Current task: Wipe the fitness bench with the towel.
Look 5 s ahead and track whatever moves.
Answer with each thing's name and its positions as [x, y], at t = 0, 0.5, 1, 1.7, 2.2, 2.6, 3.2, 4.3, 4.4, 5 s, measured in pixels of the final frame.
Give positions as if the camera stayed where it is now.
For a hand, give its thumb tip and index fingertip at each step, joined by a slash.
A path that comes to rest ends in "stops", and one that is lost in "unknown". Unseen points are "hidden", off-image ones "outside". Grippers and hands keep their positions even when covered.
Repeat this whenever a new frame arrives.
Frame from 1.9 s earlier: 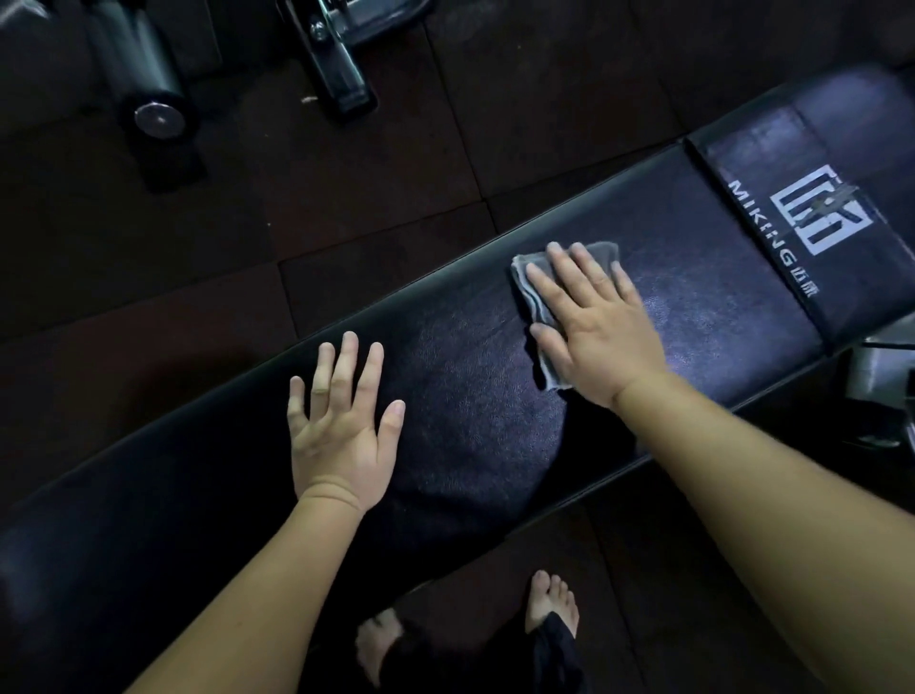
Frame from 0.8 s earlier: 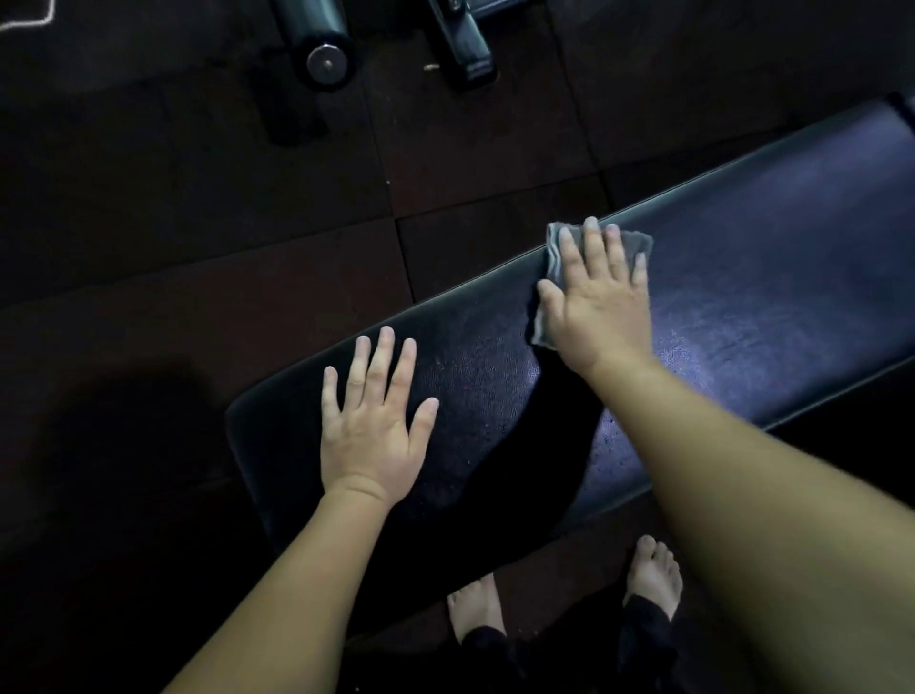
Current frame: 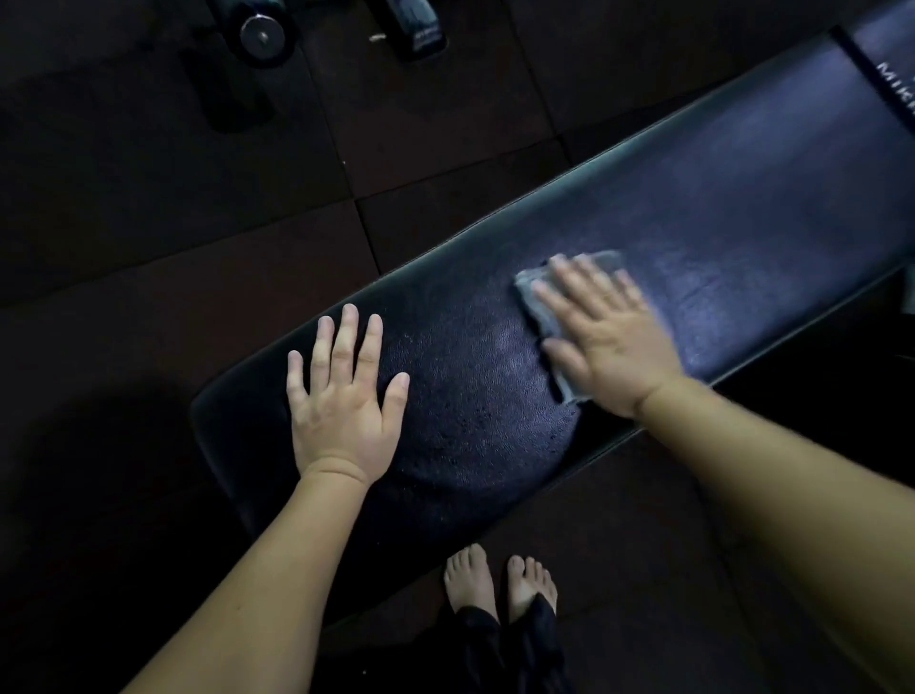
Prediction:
folded gray towel: [579, 322] [637, 355] [605, 354] [512, 362] [412, 331] [418, 320] [403, 366] [300, 499] [303, 462] [241, 419]
left hand: [396, 374]/[364, 320] [395, 372]/[361, 321] [395, 373]/[361, 321] [394, 374]/[360, 320] [296, 432]/[260, 382] [297, 434]/[259, 386] [295, 436]/[261, 388] [226, 527]/[200, 468] [233, 530]/[204, 475] [247, 552]/[218, 493]
right hand: [545, 343]/[539, 282] [594, 366]/[598, 308] [563, 367]/[563, 307] [462, 365]/[479, 301] [362, 345]/[367, 281] [386, 342]/[373, 283] [357, 385]/[356, 317] [282, 535]/[240, 484] [291, 493]/[247, 452] [197, 445]/[178, 386]

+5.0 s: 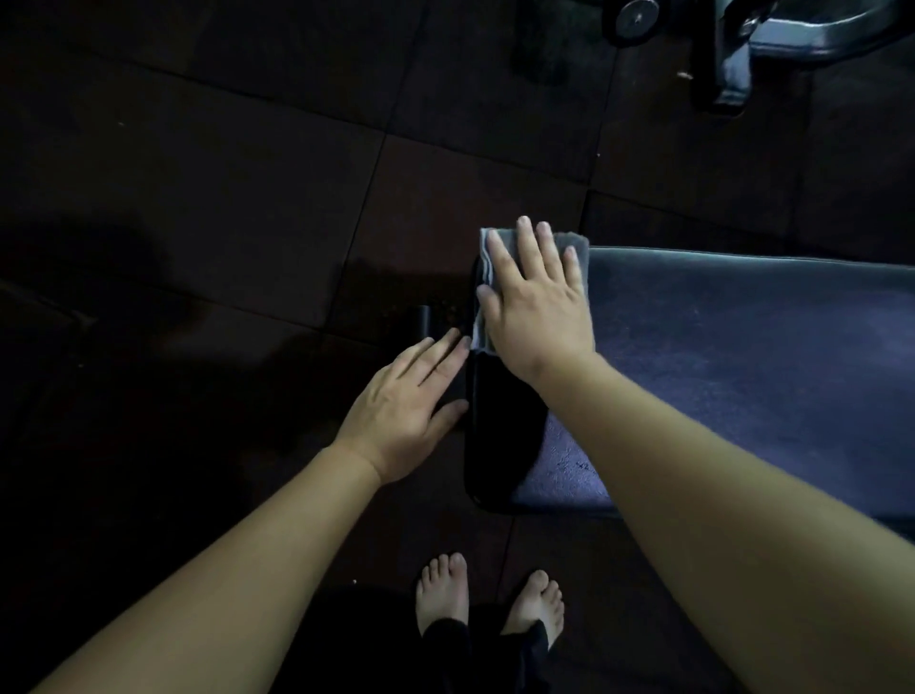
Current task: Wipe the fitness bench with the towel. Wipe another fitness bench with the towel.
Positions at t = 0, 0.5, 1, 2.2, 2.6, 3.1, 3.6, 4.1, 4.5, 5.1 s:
folded gray towel: [530, 289] [525, 348] [516, 420] [598, 445] [577, 353] [545, 353] hidden hidden hidden hidden
left hand: [461, 398]/[460, 337] [464, 428]/[461, 361] [458, 460]/[461, 392] [466, 480]/[460, 409] [467, 472]/[458, 407] [378, 451]/[357, 332] unknown
right hand: [486, 286]/[498, 232] [476, 351]/[490, 289] [471, 430]/[478, 363] [543, 455]/[570, 382] [545, 354]/[553, 302] [594, 334]/[550, 238] unknown

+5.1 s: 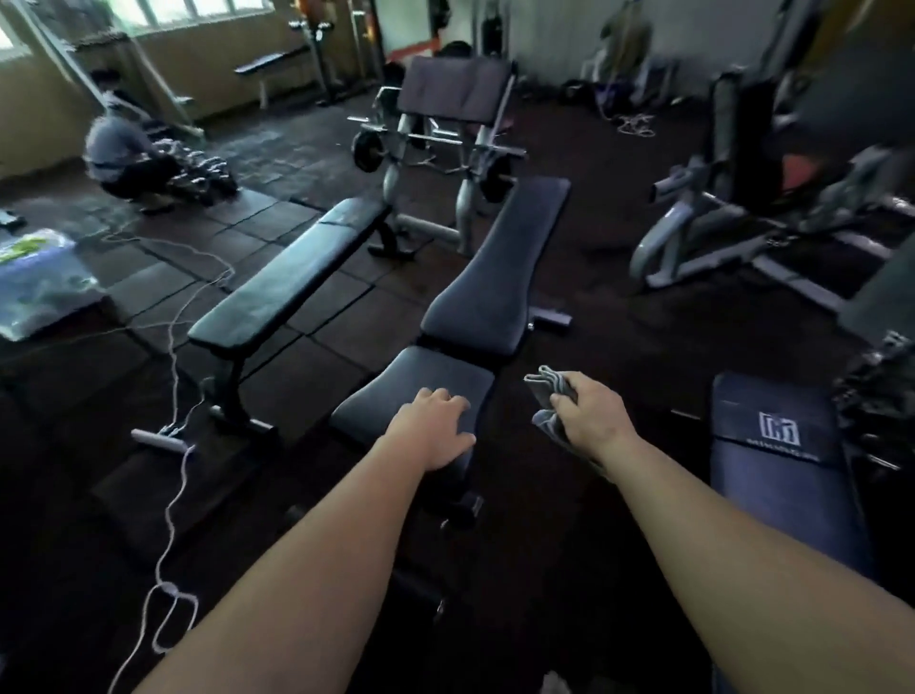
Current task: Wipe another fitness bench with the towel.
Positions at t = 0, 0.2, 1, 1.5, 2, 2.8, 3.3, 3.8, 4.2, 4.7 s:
folded gray towel: [553, 405] [607, 341] [625, 180] [560, 162] [533, 201] [524, 196] [522, 183] [525, 184] stops
left hand: [473, 435]/[464, 404] [535, 363]/[529, 340] [579, 199]/[572, 193] [532, 187]/[519, 186] [515, 229]/[496, 229] [516, 238]/[499, 238] stops
right hand: [560, 398]/[548, 386] [613, 333]/[605, 323] [628, 173]/[622, 172] [562, 156]/[555, 158] [529, 209]/[516, 204] [519, 203]/[506, 200] [517, 189]/[505, 186] stops

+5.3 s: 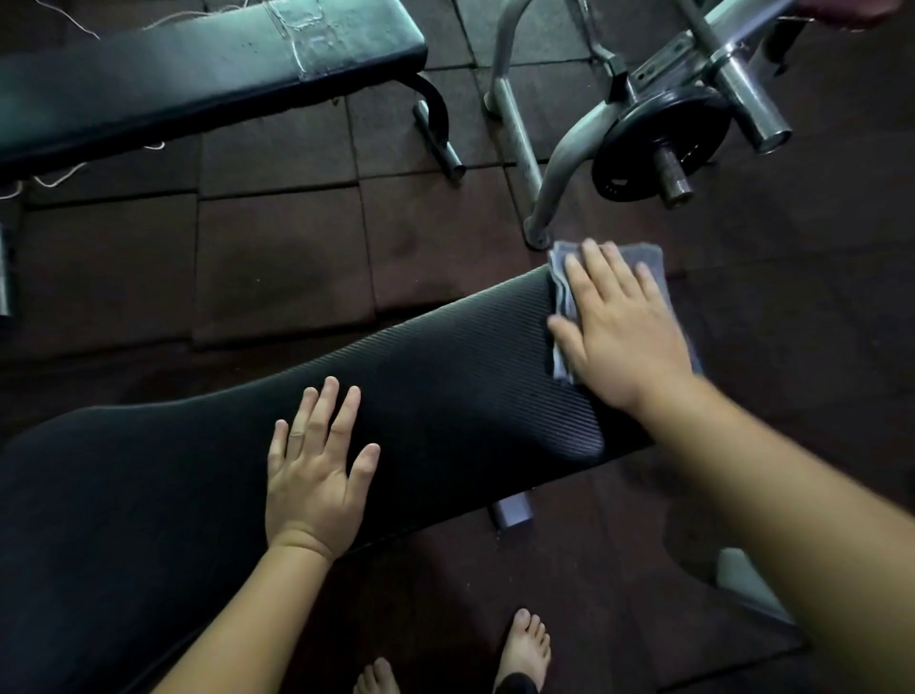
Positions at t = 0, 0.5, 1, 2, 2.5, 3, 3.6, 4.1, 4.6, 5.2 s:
folded gray towel: [609, 310] [586, 375] [449, 395] [345, 390] [287, 428] [288, 457] [289, 505] [192, 504] [174, 444] [204, 454]
left hand: [365, 445]/[349, 393] [364, 445]/[349, 389] [204, 488]/[185, 436] [207, 496]/[191, 444] [208, 495]/[191, 443] [211, 496]/[195, 446] [204, 495]/[189, 441] [98, 503]/[94, 450] stops
right hand: [557, 318]/[579, 260] [521, 387]/[556, 323] [402, 422]/[412, 355] [300, 407]/[315, 345] [234, 448]/[248, 381] [239, 469]/[262, 403] [251, 529]/[264, 458] [142, 528]/[164, 458] [120, 453]/[144, 393] [165, 468]/[184, 406]

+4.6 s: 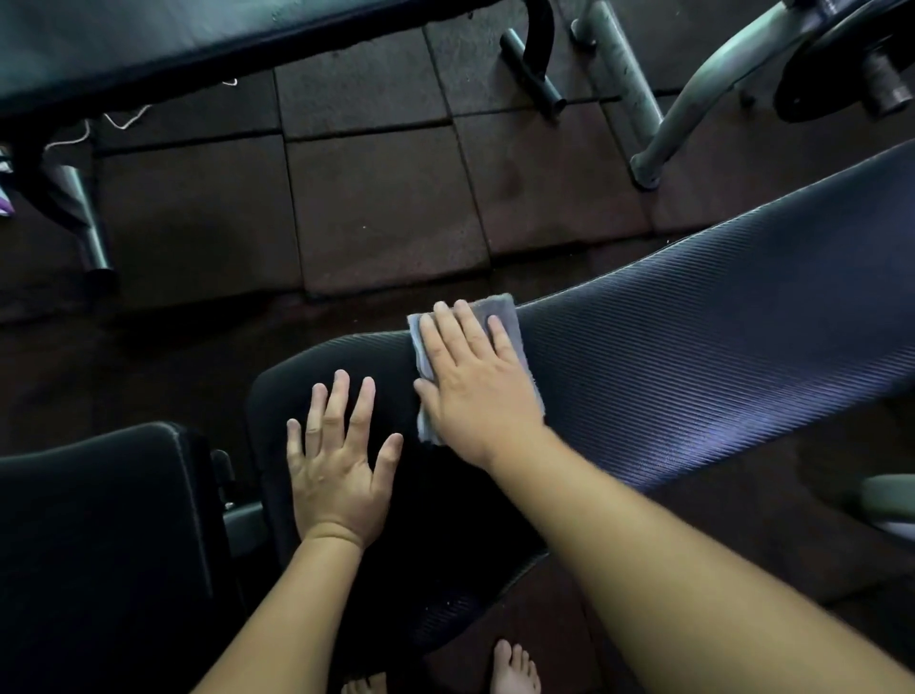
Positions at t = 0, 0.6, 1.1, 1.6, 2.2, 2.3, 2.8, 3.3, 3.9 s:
folded gray towel: [472, 368] [511, 376] [534, 446] [499, 450] [414, 423] [404, 376] [352, 397] [339, 398] [402, 427]
left hand: [390, 436]/[362, 385] [389, 435]/[361, 384] [390, 436]/[362, 384] [366, 444]/[340, 389] [174, 522]/[151, 461] [180, 523]/[155, 463] [184, 522]/[162, 463] [170, 549]/[150, 483] [172, 573]/[148, 510]
right hand: [420, 378]/[427, 315] [473, 392]/[473, 328] [505, 473]/[491, 408] [463, 477]/[458, 406] [382, 453]/[376, 388] [357, 387]/[367, 325] [312, 416]/[312, 356] [299, 422]/[295, 363] [359, 444]/[365, 380]

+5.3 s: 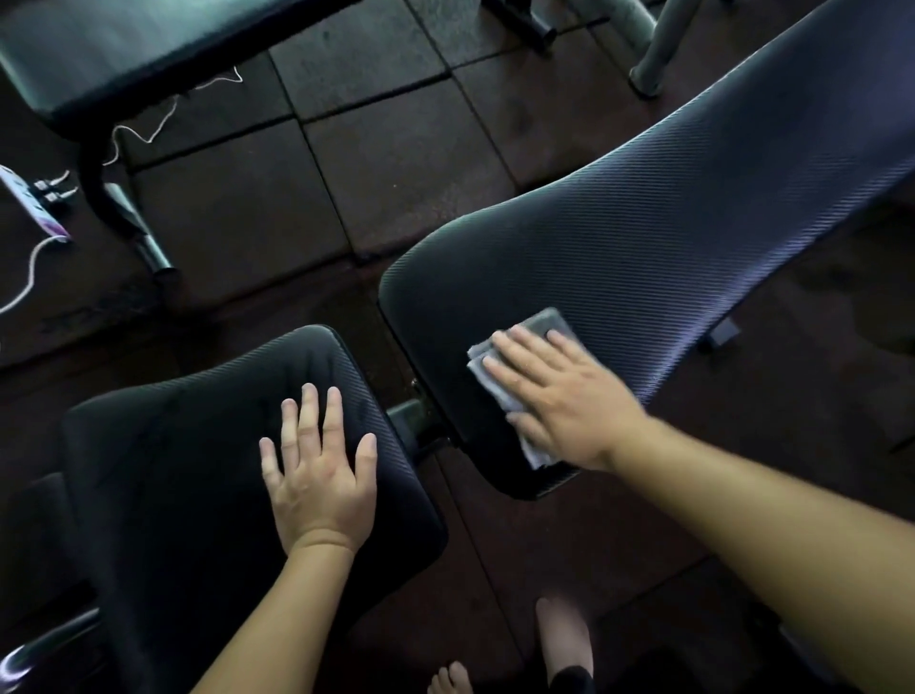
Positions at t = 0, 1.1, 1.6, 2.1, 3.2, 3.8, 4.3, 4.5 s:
folded gray towel: [532, 384] [516, 364] [542, 352] [289, 480] [289, 457] [306, 572] [331, 556] [364, 469]
left hand: [364, 436]/[324, 394] [363, 436]/[326, 396] [360, 434]/[320, 389] [201, 513]/[166, 463] [203, 520]/[172, 471] stops
right hand: [514, 414]/[494, 355] [504, 405]/[475, 344] [514, 368]/[500, 329] [250, 497]/[253, 422] [253, 482]/[246, 415] [272, 608]/[260, 527] [309, 585]/[294, 507] [337, 493]/[331, 422]

